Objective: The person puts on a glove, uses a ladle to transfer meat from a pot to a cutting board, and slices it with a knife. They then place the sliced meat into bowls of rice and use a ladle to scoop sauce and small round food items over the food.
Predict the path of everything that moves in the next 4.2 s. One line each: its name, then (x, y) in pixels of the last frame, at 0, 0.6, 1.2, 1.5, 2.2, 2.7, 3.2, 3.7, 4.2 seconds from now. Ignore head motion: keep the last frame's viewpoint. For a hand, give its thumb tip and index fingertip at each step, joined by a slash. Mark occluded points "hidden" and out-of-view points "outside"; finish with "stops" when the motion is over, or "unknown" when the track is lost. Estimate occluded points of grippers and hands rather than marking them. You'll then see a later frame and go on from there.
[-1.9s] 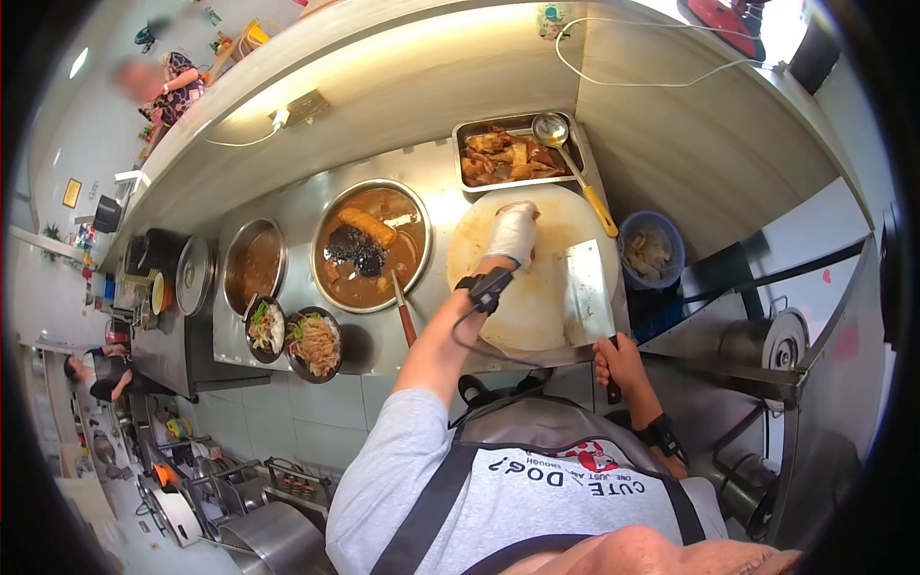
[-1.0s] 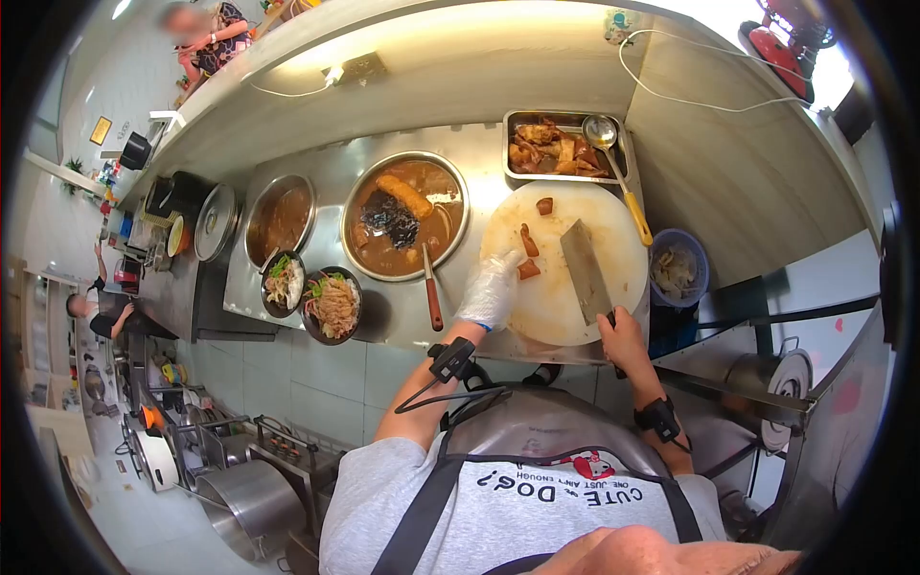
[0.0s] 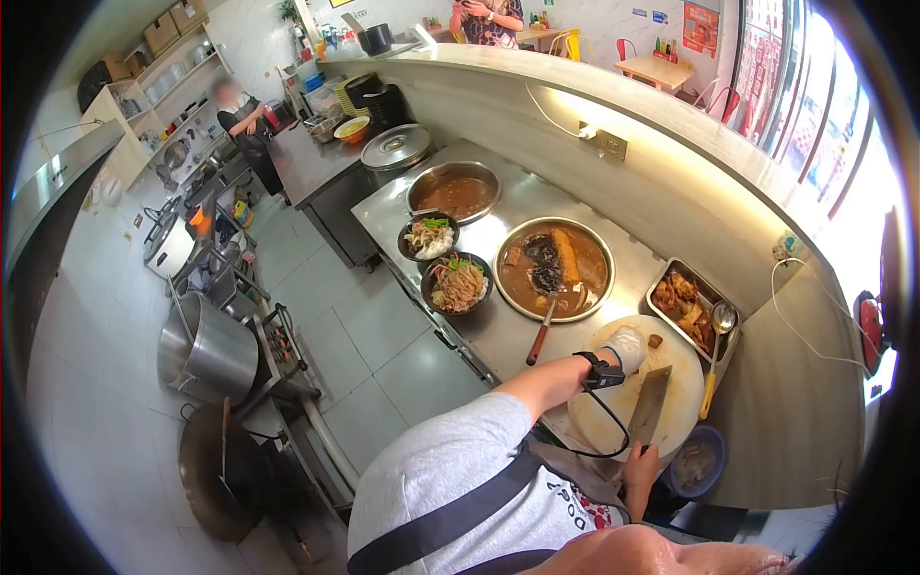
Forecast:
steel cleaver with black handle: (647, 411) (648, 412) (650, 416) (653, 393) (650, 418) (652, 419) (653, 397) (649, 412) (646, 398)
left hand: (626, 364)/(629, 356) (639, 367)/(634, 363) (617, 370)/(610, 364) (612, 380)/(611, 375) (623, 383)/(631, 364) (634, 367)/(626, 357) (631, 372)/(633, 358) (628, 386)/(637, 379) (616, 387)/(619, 381)
right hand: (637, 444)/(642, 452) (635, 445)/(638, 454) (638, 446)/(643, 457) (645, 427)/(653, 434) (641, 451)/(649, 459) (641, 452)/(647, 462) (641, 432)/(650, 440) (634, 446)/(641, 456) (634, 431)/(642, 438)

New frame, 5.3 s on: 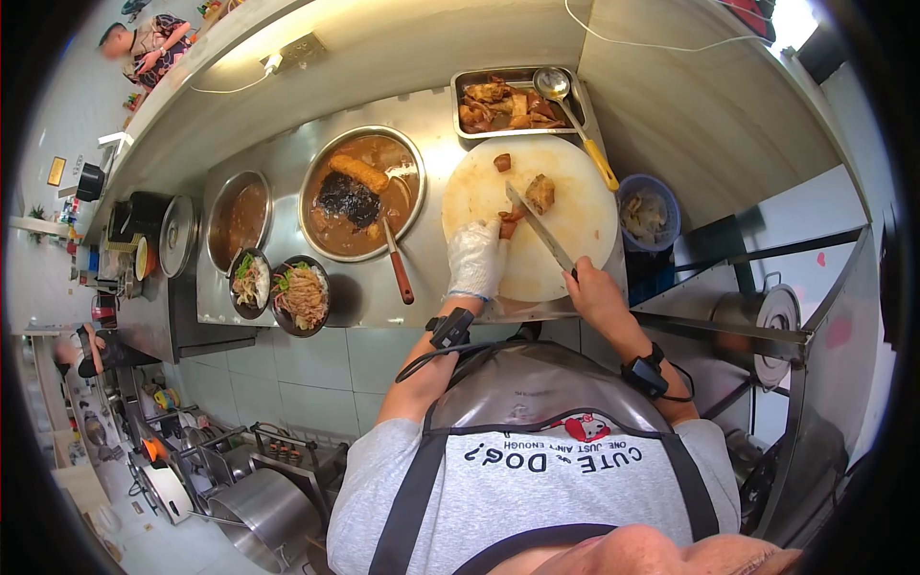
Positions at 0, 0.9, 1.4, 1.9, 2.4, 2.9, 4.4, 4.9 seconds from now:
steel cleaver with black handle: (545, 234) (535, 247) (530, 255) (557, 259) (531, 254) (413, 268) (534, 264) (590, 257)
reddish-brown braised meat pieces: (510, 221) (510, 219) (512, 218) hidden hidden hidden (284, 305) (284, 305)
left hand: (503, 242)/(497, 227) (492, 247)/(485, 243) (486, 250)/(483, 248) (532, 235)/(528, 199) (530, 234)/(519, 199) (372, 248)/(336, 218) (419, 252)/(399, 204) (542, 195)/(543, 189)

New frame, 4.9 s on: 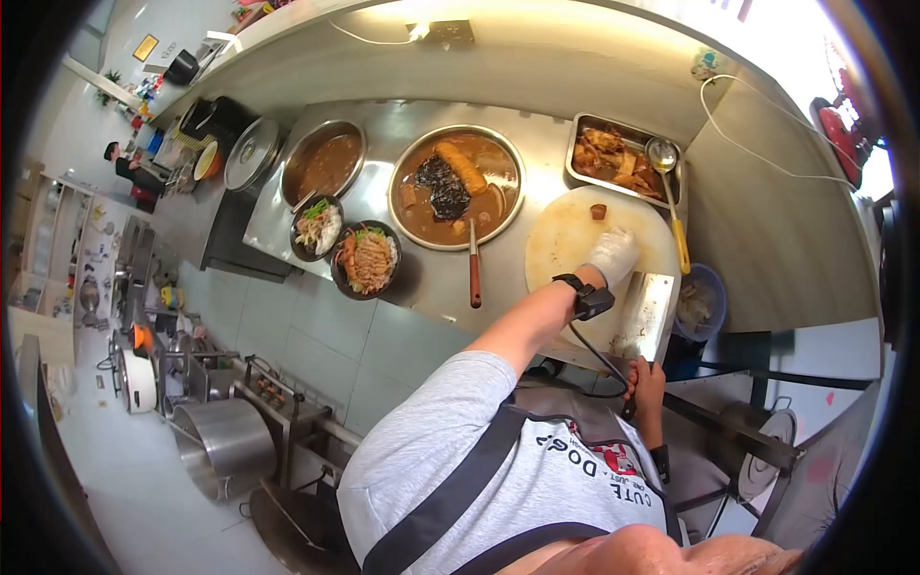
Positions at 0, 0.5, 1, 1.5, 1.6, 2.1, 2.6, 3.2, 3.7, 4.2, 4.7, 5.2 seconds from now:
steel cleaver with black handle: (644, 325) (621, 313) (622, 308) (611, 310) stops
all-metal ladle: hidden hidden hidden hidden hidden hidden (304, 204) (304, 204) (304, 204) (304, 204) (311, 184) (293, 178)
left hand: (622, 254)/(624, 249) (515, 194)/(520, 182) (477, 207)/(461, 184) (298, 319)/(293, 295) (258, 368)/(255, 347) (291, 457)/(294, 447) (305, 448)/(309, 439) (273, 421)/(276, 409) (207, 351)/(211, 332) (173, 268)/(178, 252) (181, 221)/(191, 210) (194, 186)/(205, 178)
right hand: (641, 355)/(634, 364) (634, 348)/(628, 357) (631, 358)/(643, 338) (467, 360)/(465, 351) (426, 359)/(428, 359) (434, 295)/(441, 292) (431, 266)/(442, 262) (412, 294)/(427, 298) (275, 328)/(279, 335) (287, 223)/(291, 221) (313, 186)/(308, 191) (294, 194)/(291, 203)

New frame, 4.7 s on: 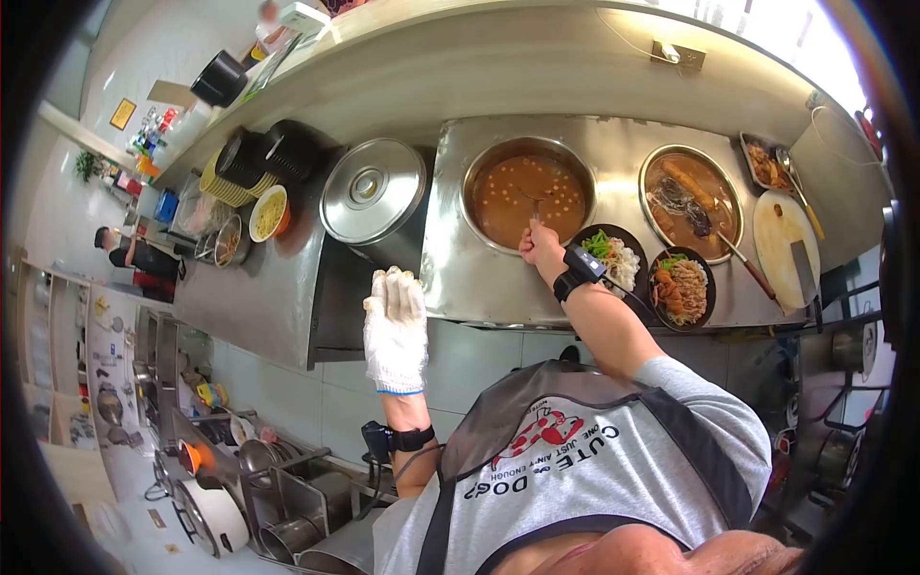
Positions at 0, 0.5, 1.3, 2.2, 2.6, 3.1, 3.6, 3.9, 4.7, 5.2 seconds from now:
all-metal ladle: (536, 216) (527, 208) (544, 238) (525, 245) (530, 251) (536, 269) (528, 253) (523, 253) (516, 257) (526, 254)
handful of small round eggs: hidden hidden hidden hidden (538, 178) (622, 242) (615, 240) stops
left hand: (366, 298)/(378, 272) (355, 230)/(375, 215) (444, 164)/(456, 156) (517, 189)/(519, 199) (530, 182)/(534, 176) (611, 244)/(628, 244) (523, 164)/(533, 154) (512, 198)/(516, 199) (512, 213)/(516, 204) (508, 192)/(514, 189)
right hand: (532, 219)/(527, 227) (528, 231)/(521, 243) (543, 267)/(538, 281) (529, 286)/(521, 299) (534, 288)/(526, 300) (537, 290)/(530, 303) (536, 291)/(528, 304) (530, 292)/(524, 305) stops

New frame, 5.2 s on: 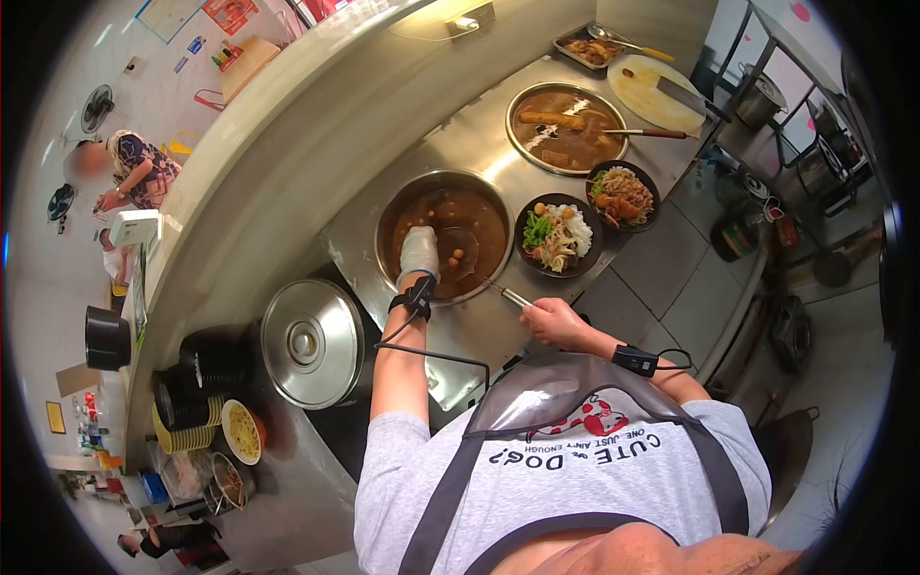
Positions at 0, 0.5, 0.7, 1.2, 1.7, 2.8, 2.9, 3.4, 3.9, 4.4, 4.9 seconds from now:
handful of small round eggs: hidden (427, 191) (506, 168) (559, 176) (595, 183) stops
left hand: (425, 248)/(428, 241) (439, 194)/(437, 187) (517, 182)/(518, 172) (608, 172)/(610, 169) (611, 167)/(612, 157) (569, 136)/(562, 131) (570, 134)/(561, 128) (649, 148)/(628, 142) (665, 135)/(644, 132) (659, 137)/(640, 131) (646, 151)/(628, 145)
right hand: (524, 307)/(523, 322) (504, 299)/(508, 318) (549, 318)/(550, 323) (723, 284)/(713, 289) (733, 262)/(723, 267) (695, 123)/(690, 126) (687, 117)/(682, 119) (655, 128)/(656, 139) (664, 124)/(670, 129) (658, 117)/(663, 123) (664, 131)/(669, 136)

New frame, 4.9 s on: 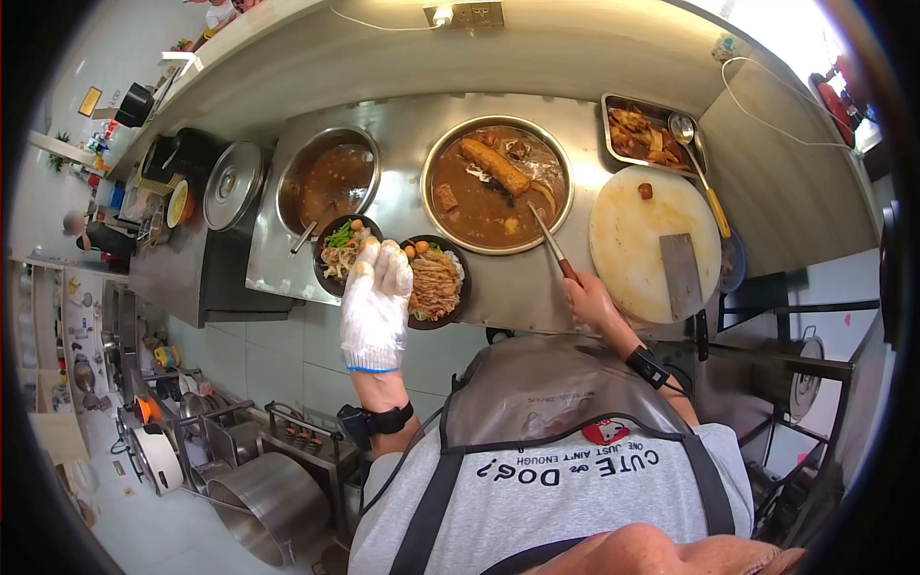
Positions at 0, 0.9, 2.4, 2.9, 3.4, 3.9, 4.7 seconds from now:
long ladle with wooden handle: (548, 236) (559, 225) (545, 258) (545, 224) (572, 219) (539, 234) (551, 239)
small dark braised chunk: hidden (516, 171) (603, 184) (620, 214) (635, 245) stops
left hand: (357, 266)/(371, 246) (413, 199)/(424, 185) (599, 195)/(603, 185) (641, 235)/(641, 226) (479, 135)/(488, 129) (449, 151)/(458, 143) (457, 157)/(460, 148)
right hand: (564, 279)/(566, 290) (581, 302)/(588, 287) (577, 328)/(578, 310) (594, 323)/(595, 298) (615, 302)/(618, 274) (603, 310)/(601, 281) (610, 308)/(602, 291)

